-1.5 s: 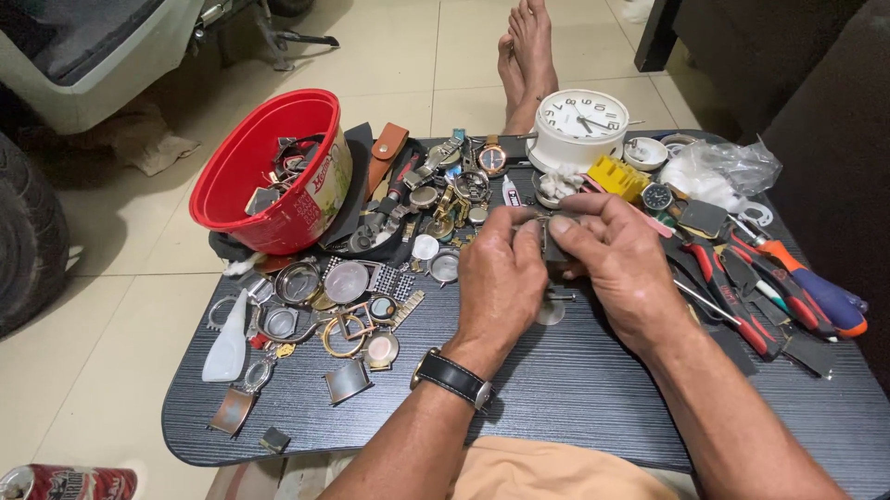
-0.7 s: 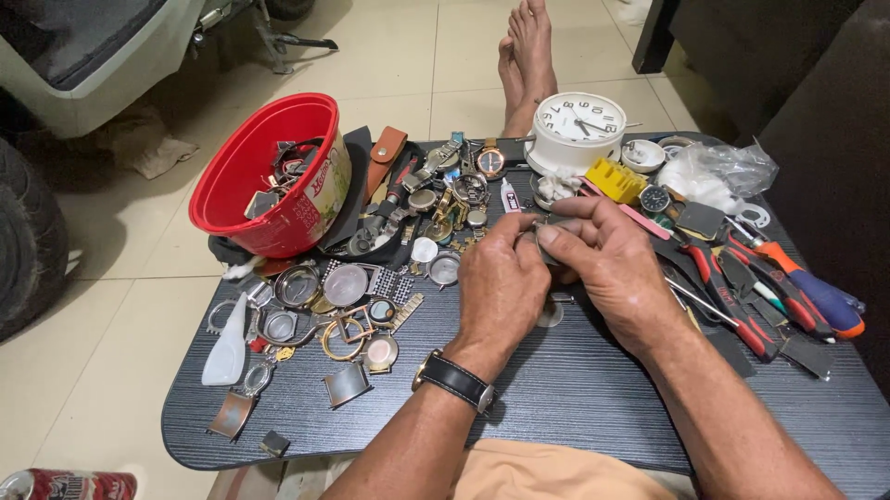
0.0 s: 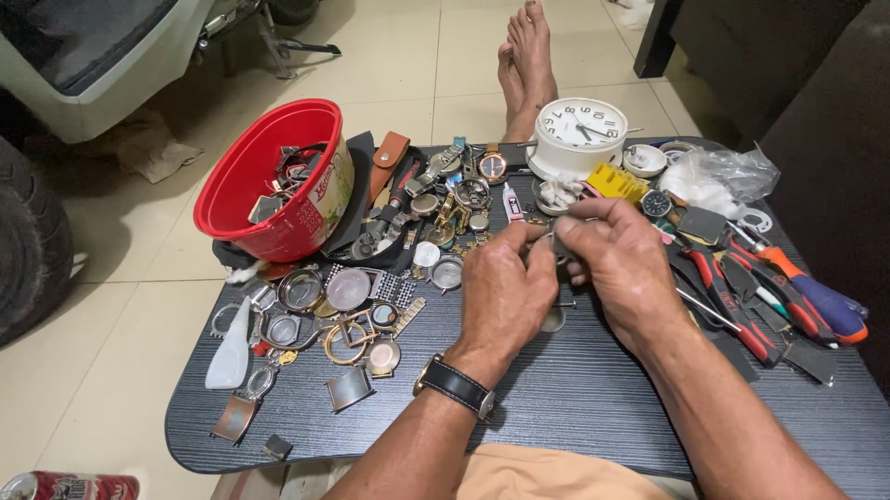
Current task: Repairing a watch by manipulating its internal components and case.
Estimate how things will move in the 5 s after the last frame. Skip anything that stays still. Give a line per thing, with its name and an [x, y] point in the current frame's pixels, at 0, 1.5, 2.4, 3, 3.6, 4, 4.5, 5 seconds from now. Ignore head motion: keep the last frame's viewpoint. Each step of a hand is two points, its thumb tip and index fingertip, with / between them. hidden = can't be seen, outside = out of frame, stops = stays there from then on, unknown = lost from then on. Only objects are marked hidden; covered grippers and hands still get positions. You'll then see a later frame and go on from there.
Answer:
left hand: [535, 246]/[549, 238] [525, 234]/[537, 231] [537, 242]/[553, 225] [521, 229]/[517, 214] [530, 236]/[540, 241] [530, 235]/[543, 241] [525, 236]/[534, 231] [521, 233]/[537, 231]
right hand: [560, 222]/[569, 210] [556, 226]/[563, 208] [560, 220]/[569, 207] [545, 234]/[558, 210] [559, 223]/[570, 208] [558, 223]/[571, 205] [543, 232]/[562, 208] [548, 233]/[551, 207]

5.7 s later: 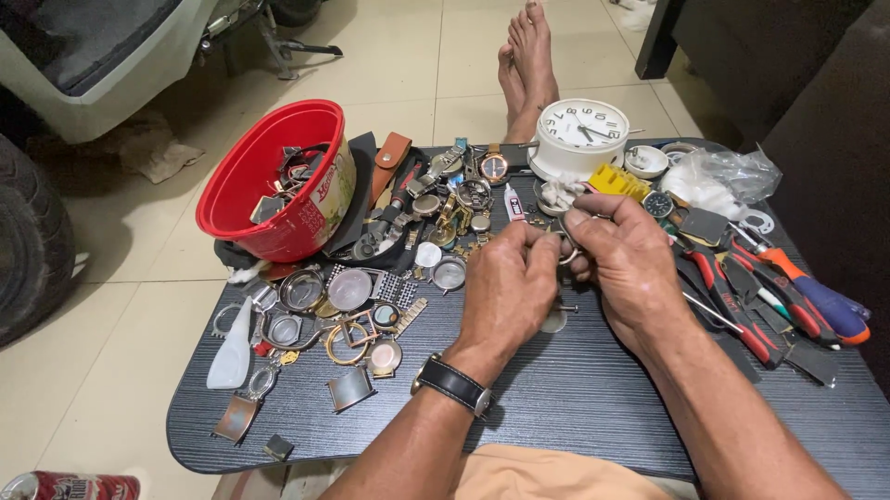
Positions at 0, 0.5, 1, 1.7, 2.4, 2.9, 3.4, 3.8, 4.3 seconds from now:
round metal watch case: [562, 247] [553, 244] [562, 248] [558, 245] [562, 249] [540, 241] [562, 247] [552, 242] [566, 246]
small dark sandpaper piece: [570, 235] [563, 239] [570, 235] [566, 234] [568, 235] [554, 249] [565, 235] [565, 244] [573, 233]
left hand: [538, 239]/[551, 246] [531, 239]/[544, 245] [540, 243]/[550, 245] [536, 238]/[548, 242] [538, 243]/[550, 242] [524, 237]/[539, 233] [538, 238]/[558, 237] [532, 234]/[550, 230] [545, 233]/[561, 231]
right hand: [569, 214]/[576, 200] [562, 224]/[574, 203] [571, 214]/[579, 202] [564, 215]/[575, 202] [565, 214]/[575, 205] [542, 233]/[557, 211] [564, 215]/[572, 207] [561, 218]/[570, 206] [570, 211]/[573, 210]

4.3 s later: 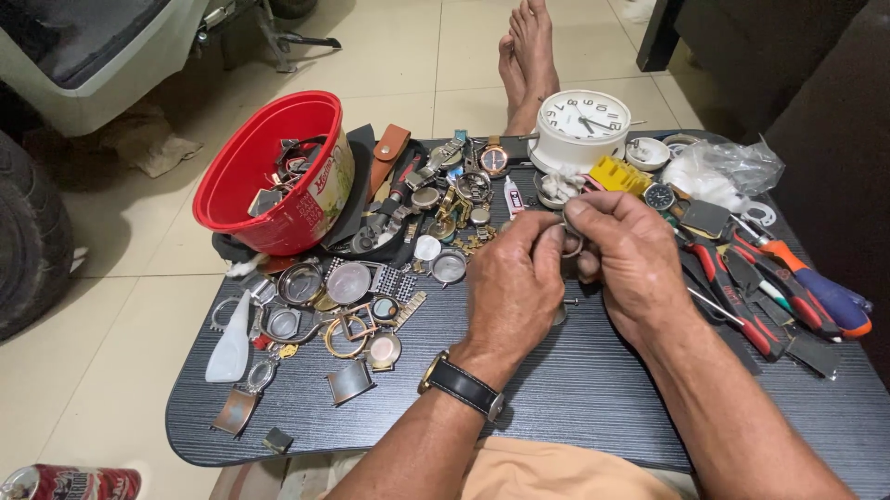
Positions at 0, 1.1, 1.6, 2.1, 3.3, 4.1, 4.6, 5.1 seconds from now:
round metal watch case: [567, 240] [568, 241] [543, 232] [554, 238] [579, 251] [560, 238] [572, 246] [551, 236]
left hand: [547, 227]/[563, 225] [551, 230]/[563, 229] [520, 225]/[532, 222] [532, 229]/[543, 224] [562, 240]/[556, 200] [535, 228]/[549, 219] [550, 234]/[564, 230] [532, 234]/[547, 225]
right hand: [572, 205]/[574, 204] [572, 208]/[577, 203] [552, 221]/[558, 210] [561, 208]/[568, 198] [580, 218]/[581, 204] [568, 209]/[568, 201] [575, 205]/[575, 199] [556, 218]/[568, 205]

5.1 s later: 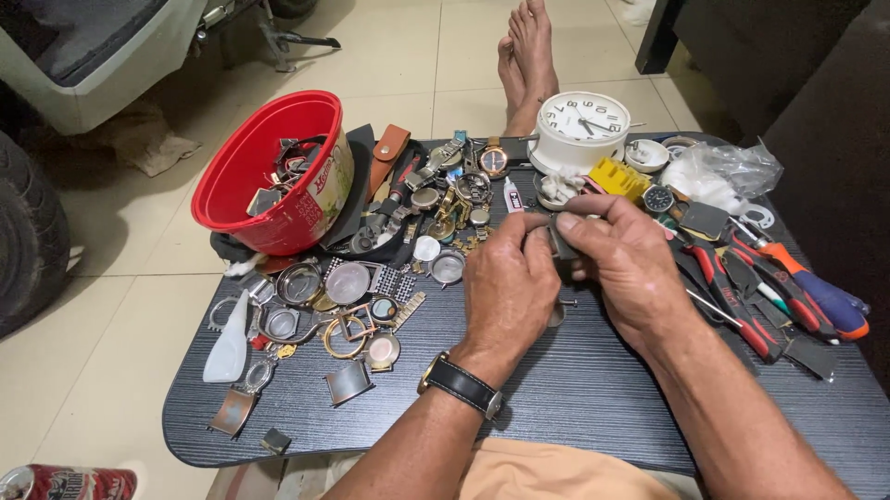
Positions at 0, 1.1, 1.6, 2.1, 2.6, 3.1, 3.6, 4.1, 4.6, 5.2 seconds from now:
left hand: [532, 235]/[547, 227] [534, 231]/[547, 233] [522, 232]/[533, 230] [527, 229]/[543, 228] [524, 225]/[537, 225] [543, 232]/[561, 236] [524, 226]/[539, 222] [535, 227]/[547, 239] [535, 218]/[540, 223] [559, 234]/[564, 231]
right hand: [556, 219]/[567, 207] [562, 215]/[570, 204] [549, 226]/[564, 202] [552, 221]/[556, 206] [552, 225]/[562, 203] [568, 206]/[573, 198] [564, 214]/[572, 201] [556, 227]/[563, 210] [564, 214]/[570, 203] [577, 208]/[570, 201]

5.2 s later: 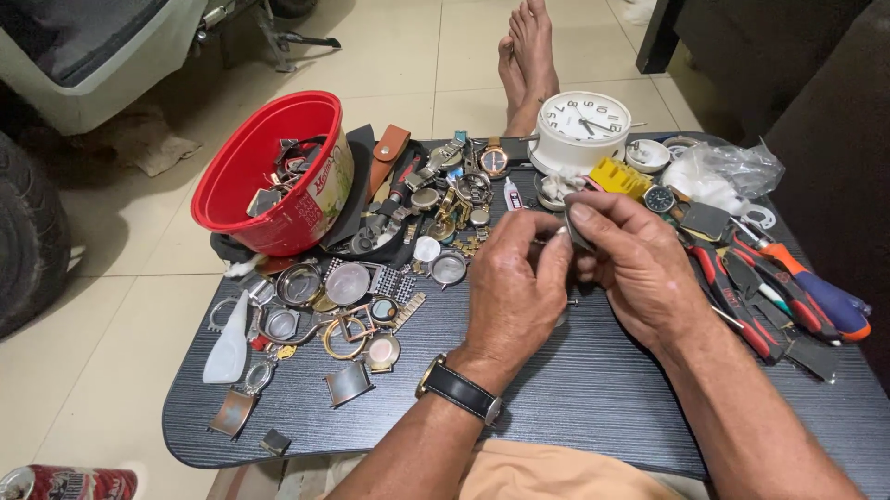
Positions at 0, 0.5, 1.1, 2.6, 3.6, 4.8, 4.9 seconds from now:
round metal watch case: [567, 242] [571, 246] [572, 246] [570, 250] [544, 238] [495, 240] [493, 241]
small dark sandpaper piece: [577, 232] [577, 236] [585, 239] [570, 230] [561, 248] [590, 267] [612, 239]
left hand: [559, 234]/[565, 231] [579, 251]/[578, 245] [554, 241]/[558, 236] [548, 241]/[558, 223] [525, 234]/[537, 232] [502, 236]/[500, 225] [502, 238]/[509, 230]
right hand: [577, 209]/[570, 201] [578, 214]/[575, 211] [579, 215]/[581, 211] [572, 208]/[581, 204] [551, 227]/[565, 212] [610, 268]/[613, 238] [618, 273]/[629, 237]

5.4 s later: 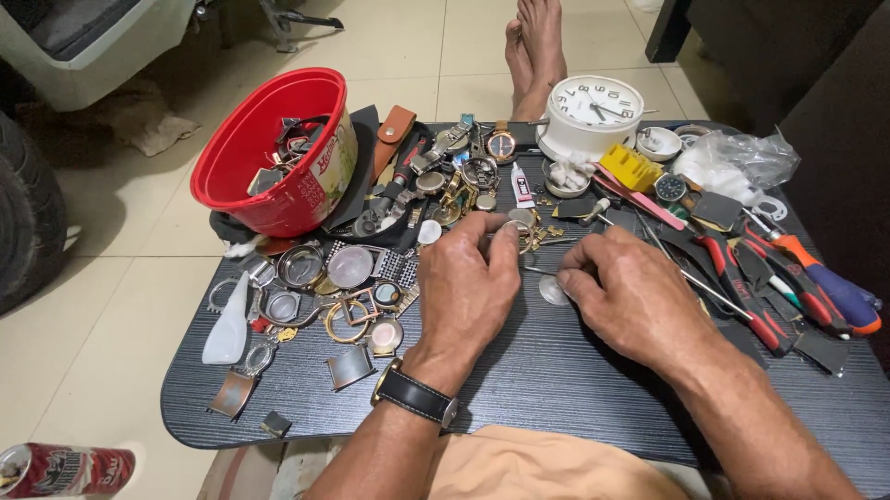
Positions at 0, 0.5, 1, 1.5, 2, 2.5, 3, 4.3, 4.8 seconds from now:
round metal watch case: [506, 236] [500, 258] [451, 249] [463, 261] [463, 261] [463, 261] [463, 261] hidden hidden
thin metal pin tool: [544, 272] [551, 269] [493, 237] [553, 211] [569, 213] [564, 222] [557, 238] [558, 256] [564, 237]
rose-gold watch with brown strap: [501, 144] [501, 144] [501, 144] [501, 144] [492, 133] [483, 121] [474, 109] [512, 259] [517, 234]
left hand: [509, 233]/[509, 228] [494, 250]/[491, 251] [447, 248]/[449, 243] [481, 109]/[480, 104] [513, 133]/[496, 127] [515, 125]/[509, 116] [440, 109]/[460, 112] [499, 239]/[512, 228] [528, 236]/[519, 222]
right hand: [569, 281]/[573, 283] [578, 286]/[578, 270] [510, 260]/[508, 252] [557, 247]/[555, 234] [557, 247]/[557, 236] [555, 250]/[557, 245] [559, 253]/[555, 238] [580, 244]/[581, 246] [573, 258]/[563, 242]

